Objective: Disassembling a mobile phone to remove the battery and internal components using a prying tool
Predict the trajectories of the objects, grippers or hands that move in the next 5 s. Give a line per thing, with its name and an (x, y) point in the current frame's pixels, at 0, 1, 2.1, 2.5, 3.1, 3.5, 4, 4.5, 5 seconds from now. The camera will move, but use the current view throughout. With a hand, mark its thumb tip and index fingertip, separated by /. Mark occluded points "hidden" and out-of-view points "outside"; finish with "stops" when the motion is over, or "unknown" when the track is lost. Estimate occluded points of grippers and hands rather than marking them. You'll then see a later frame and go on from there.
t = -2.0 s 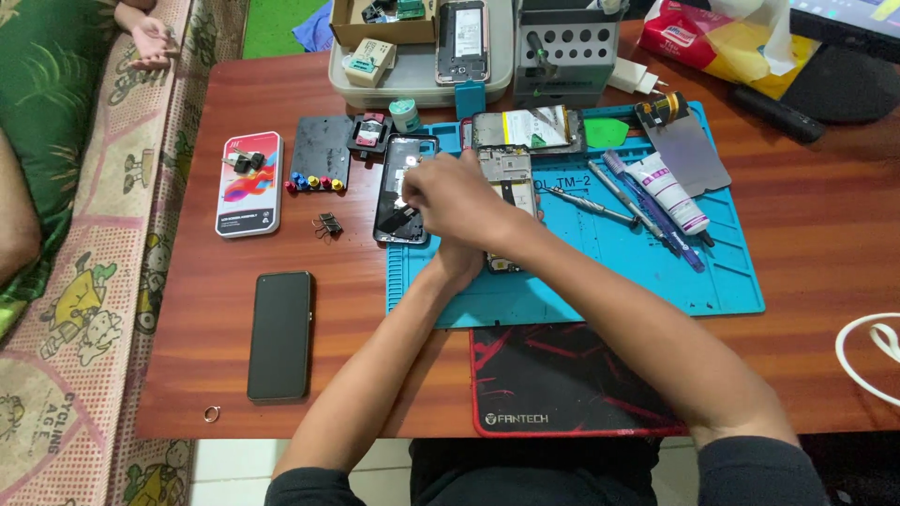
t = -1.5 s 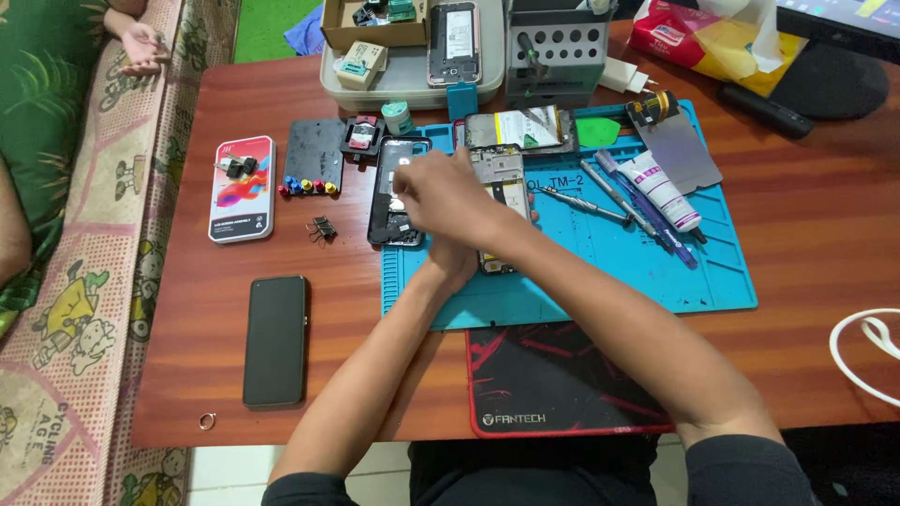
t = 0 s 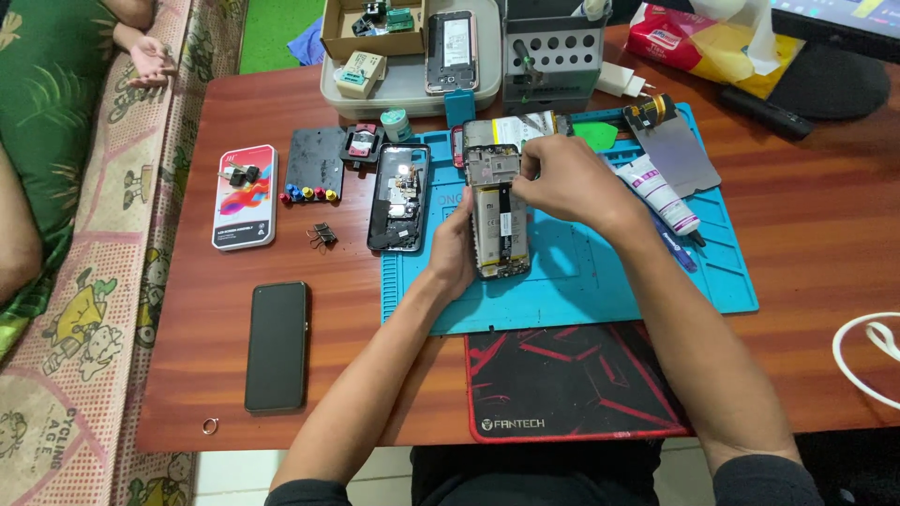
opened phone frame with black screen: (496, 212) (492, 214) (505, 211) (503, 209) (497, 223) (494, 212) (481, 205) (391, 169) (421, 179)
white and yellow phone battery: (499, 225) (504, 209) (396, 209) stops
left hand: (468, 182)/(503, 175) (459, 182)/(501, 179) (499, 231)/(499, 212) (497, 216)/(498, 204) (494, 196)/(498, 189) (469, 179)/(512, 179) (466, 180)/(500, 174) (366, 152)/(409, 140) (390, 163)/(437, 152)
right hand: (518, 183)/(529, 189) (536, 192)/(524, 190) (399, 182)/(397, 170) (398, 187)/(401, 176) (458, 140)/(450, 126) (561, 207)/(556, 200) (535, 247)/(536, 242) (536, 245)/(538, 244) (498, 227)/(505, 227)

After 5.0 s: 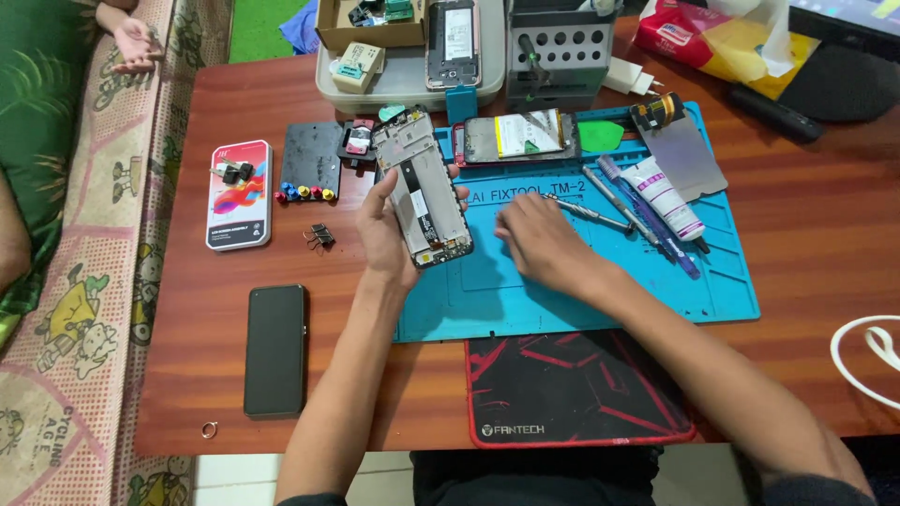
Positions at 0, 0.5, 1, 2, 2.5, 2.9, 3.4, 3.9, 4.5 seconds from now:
opened phone frame with black screen: (422, 188) (474, 222) (474, 226) (475, 213) (475, 212) (475, 212) (481, 216) (504, 197) (508, 204)
left hand: (390, 172)/(438, 160) (469, 196)/(479, 169) (472, 189)/(480, 171) (466, 188)/(465, 170) (465, 184)/(467, 165) (467, 180)/(471, 165) (474, 186)/(476, 167) (507, 170)/(492, 151) (489, 212)/(496, 163)
right hand: (500, 233)/(507, 233) (458, 182)/(505, 144) (492, 170)/(494, 191) (465, 188)/(465, 172) (474, 195)/(470, 177) (474, 196)/(470, 177) (479, 194)/(474, 179) (505, 188)/(508, 177) (548, 168)/(540, 161)

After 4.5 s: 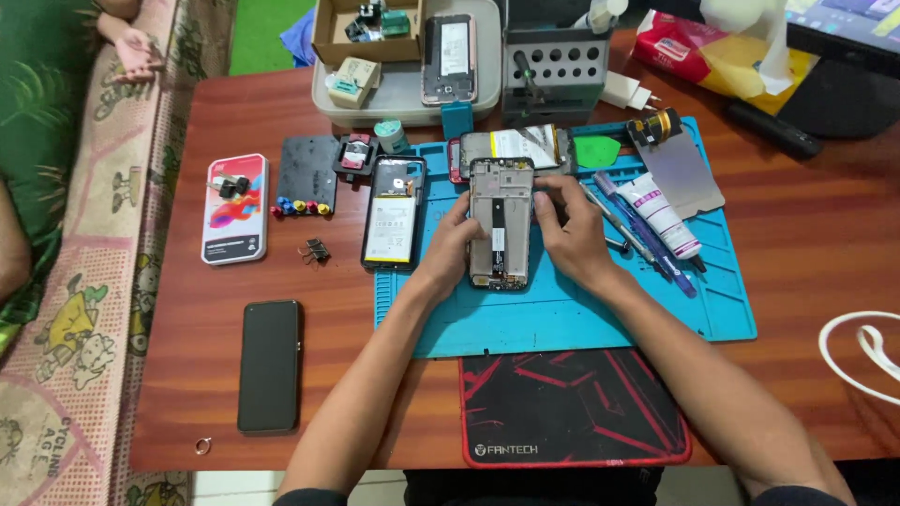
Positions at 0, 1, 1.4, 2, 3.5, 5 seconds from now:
metal prying blade with black and orange handle: hidden hidden hidden hidden (656, 121) (578, 149)
grey display panel with orange flex cable: (679, 167) (679, 167) (679, 167) (660, 123) (691, 171) (691, 171)
green plastic pick: (596, 149) (596, 149) (596, 149) (596, 149) (616, 144) (629, 147)
left hand: (482, 232)/(489, 183) (473, 217)/(492, 196) (485, 219)/(488, 174) (486, 221)/(484, 185) (487, 219)/(484, 185) (457, 180)/(508, 182)
right hand: (539, 191)/(531, 183) (520, 210)/(520, 192) (543, 188)/(540, 182) (627, 152)/(640, 131) (669, 104)/(678, 112) (538, 167)/(537, 162)

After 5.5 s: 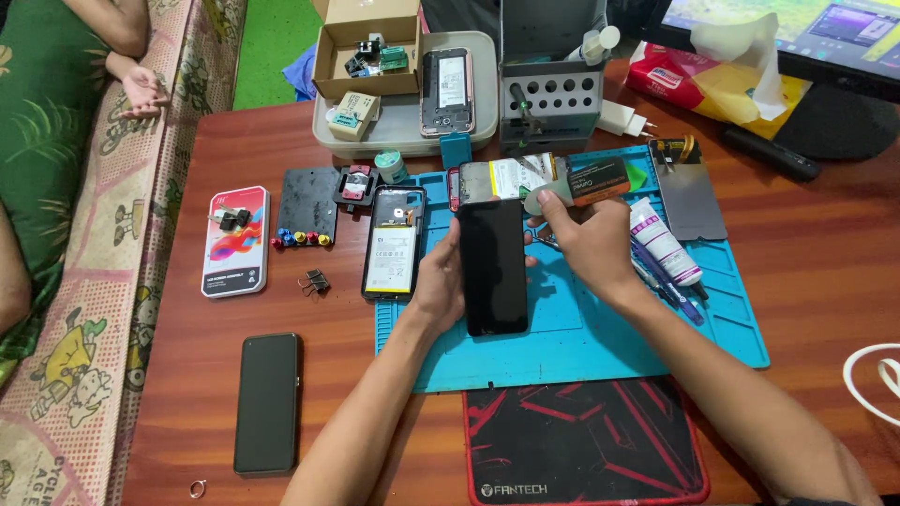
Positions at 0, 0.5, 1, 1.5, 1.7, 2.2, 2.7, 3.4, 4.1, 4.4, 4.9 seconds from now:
metal prying blade with black and orange handle: (579, 187) (575, 192) (568, 195) (567, 201) (565, 205) (565, 210) (568, 182) (584, 195) (587, 213) (589, 226) (579, 280)
left hand: (462, 211)/(513, 214) (465, 208)/(512, 212) (456, 221)/(516, 226) (456, 218)/(520, 229) (458, 218)/(524, 232) (455, 222)/(520, 228) (453, 219)/(516, 228) (457, 233)/(508, 208) (449, 255)/(505, 220) (443, 251)/(492, 222) (479, 274)/(465, 265)
right hand: (539, 190)/(542, 202) (535, 202)/(543, 209) (530, 207)/(531, 210) (528, 206)/(528, 205) (532, 205)/(530, 205) (524, 207)/(529, 211) (526, 202)/(522, 208) (532, 203)/(531, 202) (530, 218)/(533, 217) (535, 232)/(535, 227) (530, 274)/(533, 279)

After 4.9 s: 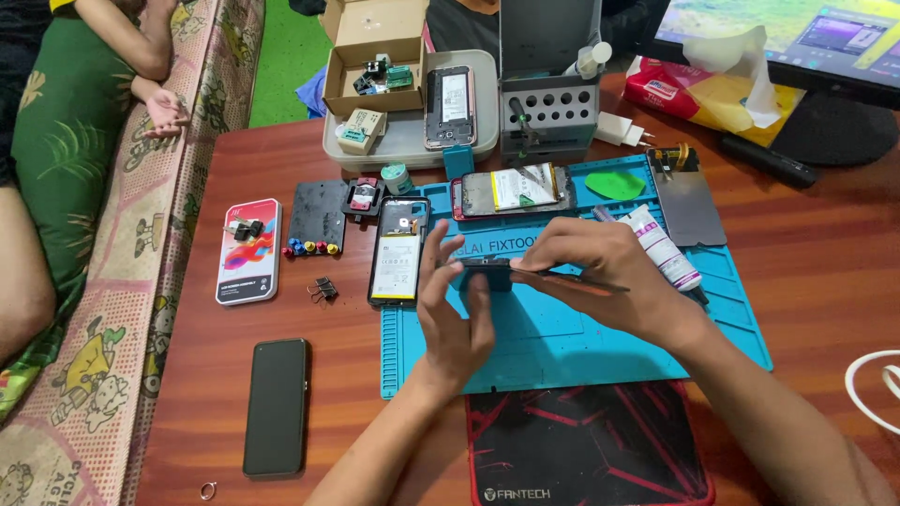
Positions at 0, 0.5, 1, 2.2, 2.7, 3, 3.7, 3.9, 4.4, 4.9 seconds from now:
metal prying blade with black and orange handle: (570, 280) (564, 309) (564, 290) (529, 356) (520, 349) (514, 343) (539, 324) (538, 329) (517, 339) (510, 341)
left hand: (476, 276)/(461, 266) (513, 280)/(471, 274) (511, 281)/(475, 279) (499, 290)/(471, 287) (491, 284)/(470, 279) (484, 282)/(467, 274) (507, 281)/(472, 274) (498, 284)/(468, 271) (496, 281)/(467, 268) (489, 281)/(467, 273)
right hand: (523, 275)/(526, 279) (521, 294)/(519, 300) (520, 278)/(519, 291) (509, 309)/(526, 313) (504, 304)/(522, 312) (499, 306)/(521, 313) (516, 300)/(515, 288) (524, 298)/(524, 292) (504, 300)/(527, 311) (507, 297)/(517, 307)

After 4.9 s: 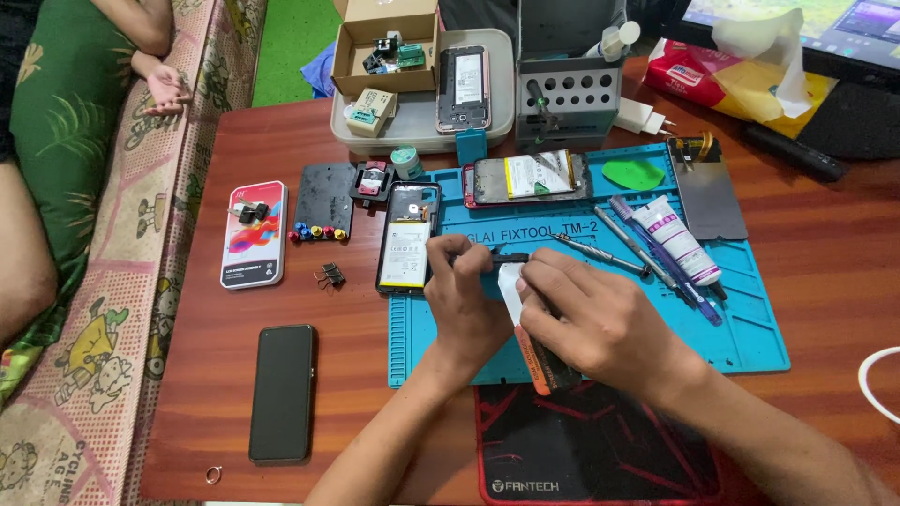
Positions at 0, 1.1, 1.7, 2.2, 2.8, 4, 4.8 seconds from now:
metal prying blade with black and orange handle: (530, 335) (524, 334) (545, 322) (542, 324) (536, 331) (546, 323) (535, 333)
right hand: (528, 288)/(538, 300) (512, 302)/(516, 304) (529, 276)/(524, 276) (530, 278)/(524, 280) (516, 283)/(520, 293) (527, 282)/(533, 296) (516, 290)/(519, 300)

